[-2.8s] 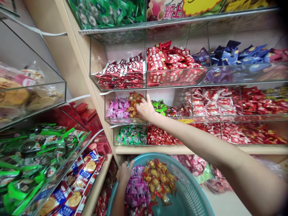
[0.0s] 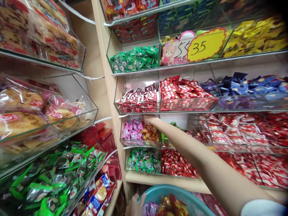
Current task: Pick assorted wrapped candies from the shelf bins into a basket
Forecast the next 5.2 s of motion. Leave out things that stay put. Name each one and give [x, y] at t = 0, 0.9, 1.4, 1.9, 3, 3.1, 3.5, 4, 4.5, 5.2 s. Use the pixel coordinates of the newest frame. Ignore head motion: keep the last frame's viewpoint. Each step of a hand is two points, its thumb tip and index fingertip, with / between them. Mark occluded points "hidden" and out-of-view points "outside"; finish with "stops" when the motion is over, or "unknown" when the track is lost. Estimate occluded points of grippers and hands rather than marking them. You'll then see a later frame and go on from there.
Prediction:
teal plastic basket: [173, 204] [176, 206] [173, 202] [173, 205] [175, 203] [174, 202] [173, 200] [175, 206] outside outside
gold and red wrapped candy: hidden hidden hidden hidden hidden hidden hidden [143, 122] [157, 155] [189, 206]

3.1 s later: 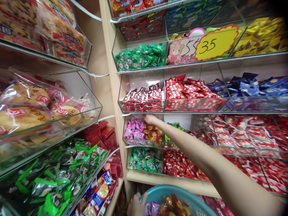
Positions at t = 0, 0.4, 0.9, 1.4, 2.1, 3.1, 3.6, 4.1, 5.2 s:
teal plastic basket: [176, 203] [175, 202] [176, 208] outside outside outside outside outside outside
gold and red wrapped candy: hidden hidden [146, 121] [162, 155] [192, 209] hidden hidden hidden hidden
gold and red wrapped candy: hidden hidden hidden hidden hidden hidden [157, 125] [159, 126] [174, 205]
right hand: [144, 118]/[143, 117] [146, 122]/[143, 122] [148, 122]/[145, 121] [173, 163]/[162, 158] [194, 211]/[189, 211] [160, 131]/[157, 129] [158, 128]/[157, 130] [162, 131]/[158, 131] [182, 212]/[175, 211]

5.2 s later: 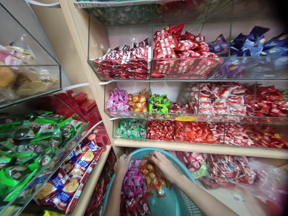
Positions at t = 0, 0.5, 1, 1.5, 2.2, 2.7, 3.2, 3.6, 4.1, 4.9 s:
teal plastic basket: [153, 187] [153, 185] [153, 175] [154, 174] [155, 181] [156, 184] [155, 183] [155, 181] [153, 177] [151, 178]
gold and red wrapped candy: hidden hidden hidden [141, 95] [145, 114] [161, 158] [152, 157] [152, 156] hidden hidden
left hand: [131, 154]/[128, 159] [131, 154]/[127, 157] [130, 154]/[127, 158] [129, 154]/[126, 158] [130, 154]/[127, 158] [131, 154]/[127, 158] [130, 154]/[127, 158] [130, 154]/[127, 159] [130, 154]/[127, 159] [123, 160]/[120, 162]
right hand: [156, 164]/[151, 164] [156, 170]/[149, 163] [146, 132]/[140, 127] [135, 104]/[139, 101] [141, 120]/[144, 118] [164, 159]/[164, 158] [154, 160]/[155, 158] [155, 157]/[154, 159] [155, 157]/[155, 159] [142, 137]/[149, 141]

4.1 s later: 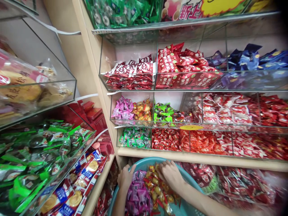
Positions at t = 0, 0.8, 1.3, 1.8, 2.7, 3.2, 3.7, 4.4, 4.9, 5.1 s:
teal plastic basket: [160, 191] [157, 192] [156, 193] [159, 200] [159, 204] [158, 203] [157, 201] [154, 184] [156, 178] [156, 177]
gold and red wrapped candy: hidden hidden [142, 113] [142, 114] [162, 159] [171, 180] [168, 177] hidden hidden hidden
left hand: [134, 164]/[131, 169] [128, 171]/[124, 173] [124, 173]/[122, 177] [126, 171]/[124, 176] [134, 160]/[129, 164] [135, 160]/[130, 165] [133, 159]/[129, 165] [132, 160]/[129, 165] stops
right hand: [161, 168]/[161, 170] [148, 146]/[155, 150] [138, 120]/[143, 114] [140, 118]/[144, 116] [169, 161]/[168, 157] [174, 184]/[167, 182] [172, 180]/[168, 184] [165, 166]/[165, 165] [141, 106]/[140, 105] [142, 107]/[141, 107]

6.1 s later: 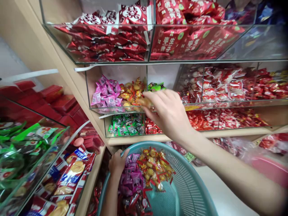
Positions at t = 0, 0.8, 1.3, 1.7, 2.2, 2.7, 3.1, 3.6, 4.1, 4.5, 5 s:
teal plastic basket: [157, 184] [157, 190] [157, 170] [155, 165] [155, 169] [157, 171] [158, 182] [158, 181] [156, 171] [155, 165] [156, 167]
gold and red wrapped candy: hidden hidden hidden hidden hidden [131, 90] [160, 136] [164, 149] hidden hidden hidden
right hand: [148, 106]/[144, 97] [179, 147]/[178, 144] [182, 129]/[176, 120] [132, 92]/[133, 95] [132, 94]/[133, 96] [129, 87]/[131, 89] [164, 134]/[162, 138] [166, 144]/[165, 147] [160, 139]/[162, 140] [125, 93]/[129, 93] [123, 99]/[126, 92]

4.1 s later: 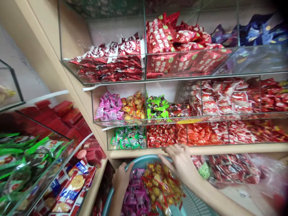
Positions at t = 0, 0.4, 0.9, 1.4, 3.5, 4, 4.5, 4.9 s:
teal plastic basket: [160, 191] [158, 183] [160, 185] [161, 194] [159, 189] [160, 188] [162, 194] [164, 209]
gold and red wrapped candy: hidden hidden hidden hidden hidden [123, 109] [124, 107] [175, 183]
right hand: [161, 154]/[163, 155] [126, 107]/[130, 107] [124, 112]/[128, 105] [125, 109]/[129, 103] [155, 180]/[159, 176] [122, 119]/[125, 109] [123, 113]/[127, 106] [179, 187]/[178, 186]

